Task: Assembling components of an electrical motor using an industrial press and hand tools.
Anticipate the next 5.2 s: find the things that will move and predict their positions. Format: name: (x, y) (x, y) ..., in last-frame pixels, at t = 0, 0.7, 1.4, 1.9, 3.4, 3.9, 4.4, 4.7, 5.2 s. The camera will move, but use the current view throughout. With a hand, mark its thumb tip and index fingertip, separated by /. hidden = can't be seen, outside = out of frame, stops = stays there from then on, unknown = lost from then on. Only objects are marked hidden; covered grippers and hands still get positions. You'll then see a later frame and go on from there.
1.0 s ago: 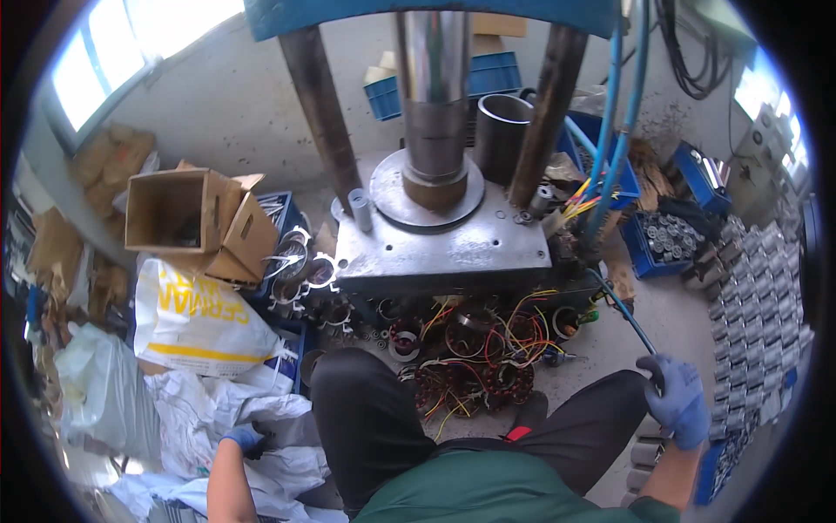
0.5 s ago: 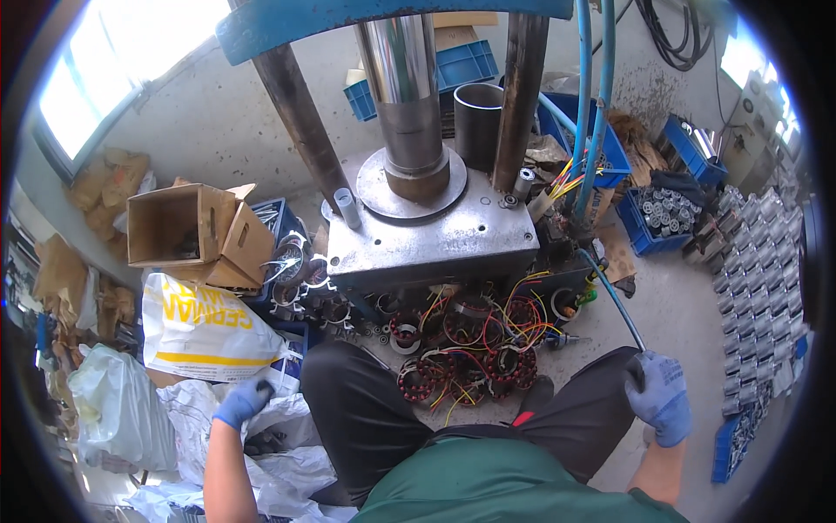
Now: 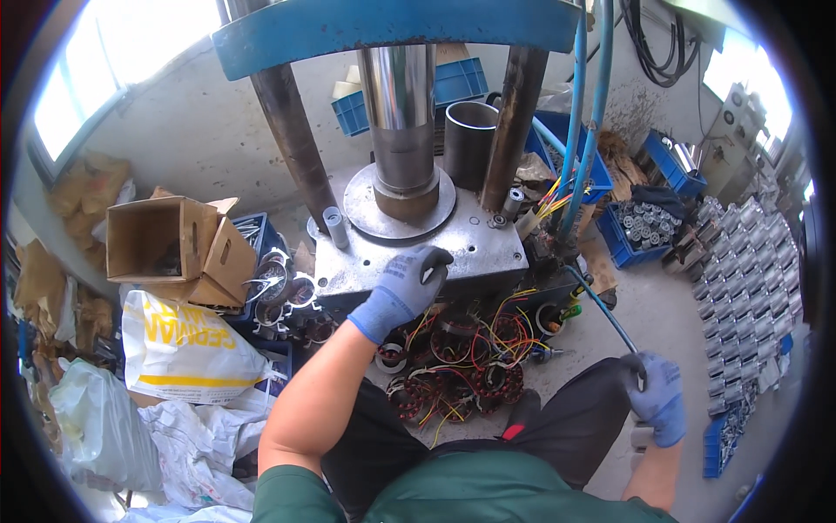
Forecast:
blue press control lever: (605, 310) (601, 294) (605, 306) (602, 313) (606, 309) (603, 308) (605, 303) (609, 307) (625, 236)
left hand: (441, 271)/(446, 261) (469, 276)/(474, 255) (456, 258)/(458, 256) (454, 259)/(456, 256) (460, 267)/(455, 257) (460, 267)/(455, 257) (460, 267)/(456, 256) (458, 267)/(455, 256) (403, 247)/(393, 220)
right hand: (631, 375)/(634, 358) (652, 341)/(640, 329) (636, 377)/(638, 367) (623, 389)/(630, 379) (641, 378)/(636, 367) (643, 377)/(631, 364) (644, 370)/(633, 355) (648, 368)/(636, 357) (679, 161)/(675, 142)

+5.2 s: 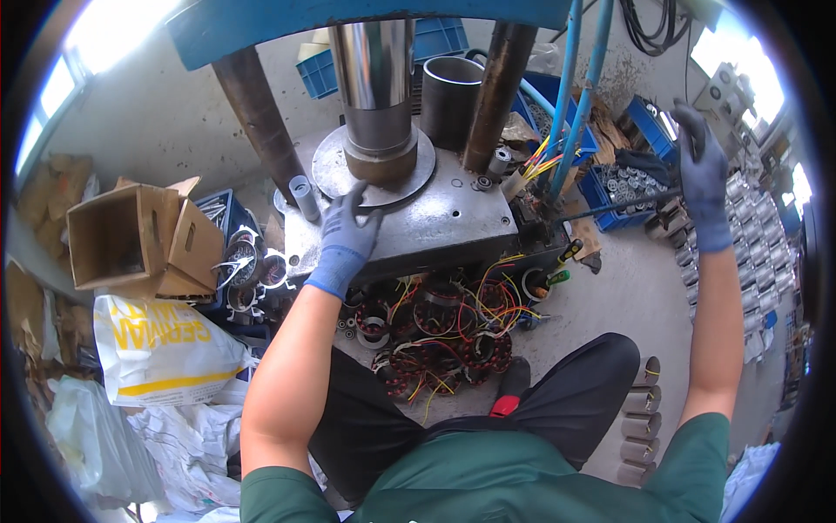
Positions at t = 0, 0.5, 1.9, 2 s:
left hand: (382, 214)/(369, 185) (385, 218)/(369, 188) (439, 244)/(430, 204) (442, 243)/(434, 203)
right hand: (685, 132)/(681, 112) (673, 126)/(663, 107) (657, 139)/(666, 120) (657, 139)/(666, 119)

